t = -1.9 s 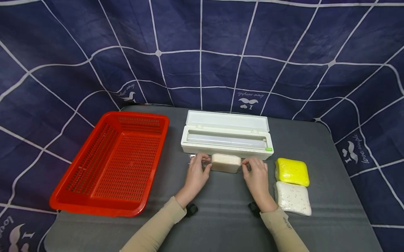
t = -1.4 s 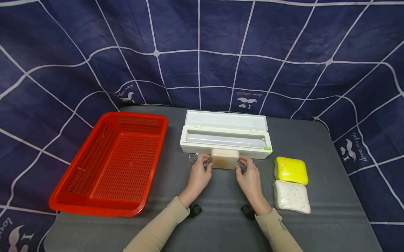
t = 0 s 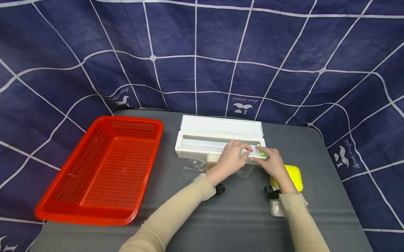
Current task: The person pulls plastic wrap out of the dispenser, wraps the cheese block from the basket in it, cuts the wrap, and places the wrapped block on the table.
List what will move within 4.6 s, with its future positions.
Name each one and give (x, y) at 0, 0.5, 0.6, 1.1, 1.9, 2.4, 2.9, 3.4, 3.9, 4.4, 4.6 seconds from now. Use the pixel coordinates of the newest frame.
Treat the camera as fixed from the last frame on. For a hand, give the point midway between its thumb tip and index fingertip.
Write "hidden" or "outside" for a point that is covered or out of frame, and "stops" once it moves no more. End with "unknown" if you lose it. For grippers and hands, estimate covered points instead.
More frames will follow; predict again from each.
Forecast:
green slide cutter: (262, 154) (263, 155) (263, 155) (264, 155) (251, 153) (243, 152) (220, 150) (198, 148) (184, 147) (179, 147) (179, 146)
left hand: (250, 153) (261, 155) (261, 156) (261, 155) (252, 155) (237, 153) (214, 151) (194, 150) (178, 148) (174, 148) (173, 150)

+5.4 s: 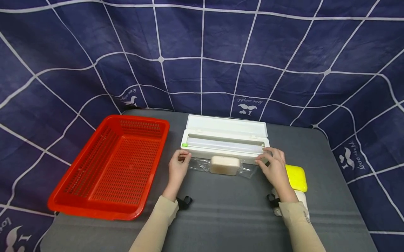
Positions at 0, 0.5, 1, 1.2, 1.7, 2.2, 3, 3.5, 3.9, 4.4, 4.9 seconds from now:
cream-colored cheese block: (225, 165) (225, 165) (225, 165) (225, 165) (224, 167) (224, 166) (223, 183) (222, 193) stops
clear plastic wrap sheet: (224, 166) (224, 166) (225, 166) (225, 166) (225, 166) (225, 165) (223, 181) (223, 191) stops
left hand: (186, 155) (184, 156) (196, 160) (197, 165) (206, 165) (211, 168) (210, 181) (207, 189) (206, 189) (204, 189) (202, 185)
right hand: (256, 163) (258, 166) (257, 169) (255, 173) (239, 170) (236, 171) (236, 182) (235, 191) (234, 190) (237, 194) (239, 191)

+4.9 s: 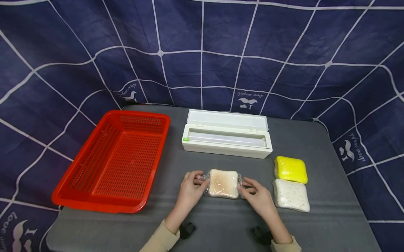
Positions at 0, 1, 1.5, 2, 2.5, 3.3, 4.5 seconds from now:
left hand: (204, 179) (208, 179) (208, 180) (209, 180) (206, 179) (215, 183) (220, 185)
right hand: (240, 184) (223, 188) (217, 190) (240, 180) (232, 181) (230, 190) (229, 190)

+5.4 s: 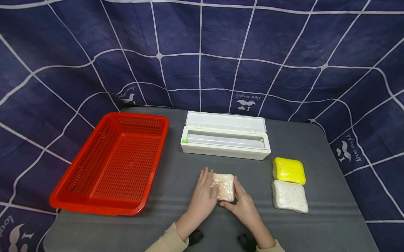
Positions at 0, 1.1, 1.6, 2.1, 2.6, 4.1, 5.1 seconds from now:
cream-colored cheese block: (222, 188) (221, 180) (223, 181) (222, 187) (223, 187) (222, 188) (241, 191)
clear plastic wrap sheet: (222, 188) (221, 180) (223, 181) (222, 187) (223, 187) (222, 188) (241, 191)
left hand: (212, 180) (206, 173) (207, 182) (207, 192) (212, 189) (205, 182) (202, 181)
right hand: (227, 192) (234, 176) (236, 183) (235, 192) (229, 189) (226, 190) (246, 193)

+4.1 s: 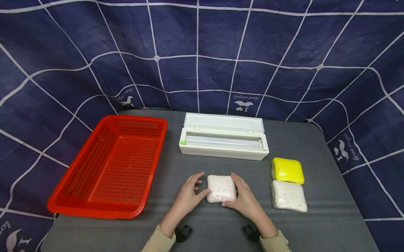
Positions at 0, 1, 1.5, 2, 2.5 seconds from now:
cream-colored cheese block: (222, 189) (240, 192) (289, 223) (292, 224) (294, 219)
clear plastic wrap sheet: (222, 189) (240, 192) (289, 223) (292, 224) (294, 219)
right hand: (225, 191) (245, 193) (296, 227) (301, 230) (303, 226)

